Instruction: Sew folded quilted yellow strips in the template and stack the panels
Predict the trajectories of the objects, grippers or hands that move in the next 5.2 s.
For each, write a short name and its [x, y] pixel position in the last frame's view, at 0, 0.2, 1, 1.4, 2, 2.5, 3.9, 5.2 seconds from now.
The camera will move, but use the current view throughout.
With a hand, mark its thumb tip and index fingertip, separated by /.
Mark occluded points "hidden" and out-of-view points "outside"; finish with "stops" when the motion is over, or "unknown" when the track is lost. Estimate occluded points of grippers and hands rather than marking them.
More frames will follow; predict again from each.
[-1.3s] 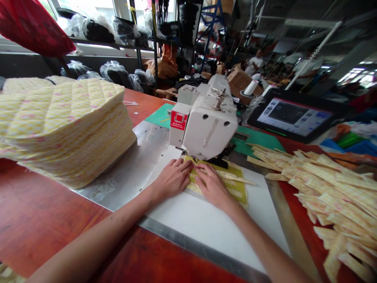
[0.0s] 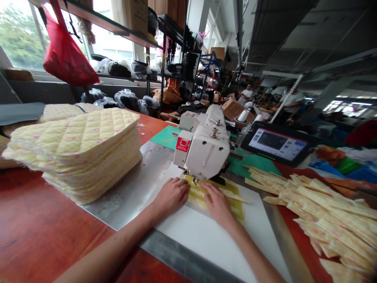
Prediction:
quilted yellow fabric panel: [211, 199] [210, 201] [210, 204] [187, 192] [172, 185] stops
yellow fabric strip: [223, 193] [223, 195] [222, 197] [197, 186] [183, 182] [183, 180] [186, 182] [187, 181]
left hand: [188, 192]/[192, 189] [187, 193]/[191, 192] [189, 201]/[195, 196] [187, 203]/[191, 202] [194, 197]/[200, 189] [187, 193]/[186, 191] [198, 196]/[196, 198] [192, 189]/[199, 191]
right hand: [208, 194]/[200, 185] [207, 195]/[198, 188] [212, 194]/[212, 194] [204, 193]/[204, 190] [197, 194]/[197, 191] [191, 192]/[190, 191] [202, 194]/[199, 191] [211, 188]/[208, 189]

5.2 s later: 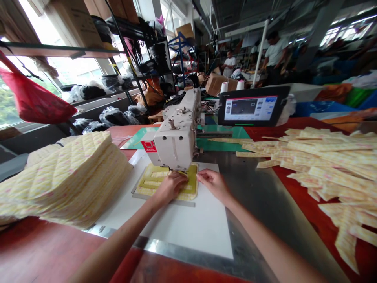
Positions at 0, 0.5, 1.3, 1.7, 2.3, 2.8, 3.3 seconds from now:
left hand: [182, 181]/[189, 181] [179, 184]/[188, 181] [174, 182]/[182, 179] [176, 183]/[183, 180] [174, 177]/[182, 174] [175, 182]/[183, 180] [179, 192]/[184, 188]
right hand: [196, 175]/[197, 176] [189, 187]/[185, 183] [194, 184]/[186, 183] [197, 184]/[187, 181] [195, 182]/[186, 178] [196, 186]/[188, 184] [202, 185]/[202, 187]

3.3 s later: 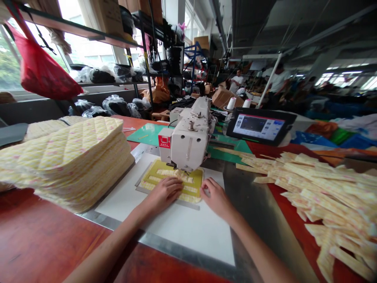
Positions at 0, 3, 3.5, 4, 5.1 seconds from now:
quilted yellow fabric panel: [66, 141] [69, 141] [65, 152] outside [236, 273]
left hand: [181, 191]/[186, 188] [80, 155]/[75, 155] [94, 179]/[102, 179] outside outside/[201, 274]

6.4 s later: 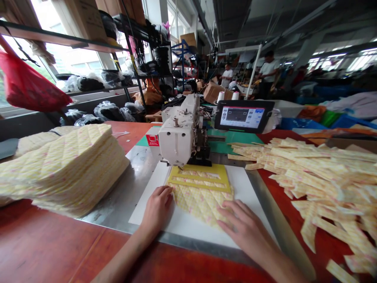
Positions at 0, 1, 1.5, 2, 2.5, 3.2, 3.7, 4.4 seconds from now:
quilted yellow fabric panel: [200, 200] [198, 189] [199, 185] stops
left hand: [169, 195]/[176, 191] [174, 200]/[180, 198] [177, 196]/[182, 194] [175, 198]/[181, 189] [174, 198]/[177, 196] [172, 198]/[175, 194] [173, 198]/[175, 196] [168, 195]/[169, 192]
right hand: [223, 218]/[218, 213] [229, 207]/[218, 202] [223, 207]/[216, 202] [220, 207]/[216, 196] [219, 208]/[215, 197] [220, 212]/[215, 199] [221, 209]/[216, 198] [223, 206]/[220, 204]

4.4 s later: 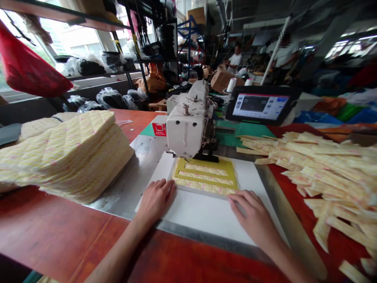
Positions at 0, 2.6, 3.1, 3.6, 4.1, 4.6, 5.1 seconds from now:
yellow fabric strip: hidden hidden [319, 155] [229, 189] [237, 230] [235, 252] [240, 259]
right hand: [231, 201]/[229, 198] [309, 167]/[298, 165] [313, 159]/[305, 157] [271, 158]/[272, 157] [246, 219]/[246, 218] [219, 209]/[217, 204] [224, 213]/[227, 214]

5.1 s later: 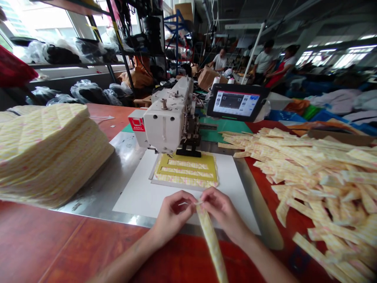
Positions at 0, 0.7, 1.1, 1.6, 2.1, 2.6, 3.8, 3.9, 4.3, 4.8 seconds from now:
yellow fabric strip: [212, 242] [212, 237] [202, 172] [195, 164] [195, 166] [195, 164] [195, 162] [195, 163] stops
left hand: [199, 204]/[197, 205] [195, 201]/[189, 205] [183, 196]/[181, 196] [159, 189]/[162, 190] [162, 171]/[168, 169] [167, 169]/[172, 162] [162, 166]/[165, 165] [161, 167]/[164, 167] [166, 170]/[168, 170] [161, 189]/[168, 185]
right hand: [201, 202]/[204, 203] [197, 199]/[196, 199] [185, 170]/[180, 173] [175, 165]/[169, 168] [176, 170]/[166, 163] [178, 168]/[169, 164] [178, 166]/[173, 160] [177, 167]/[172, 161] [182, 170]/[176, 164] [225, 172]/[210, 166]

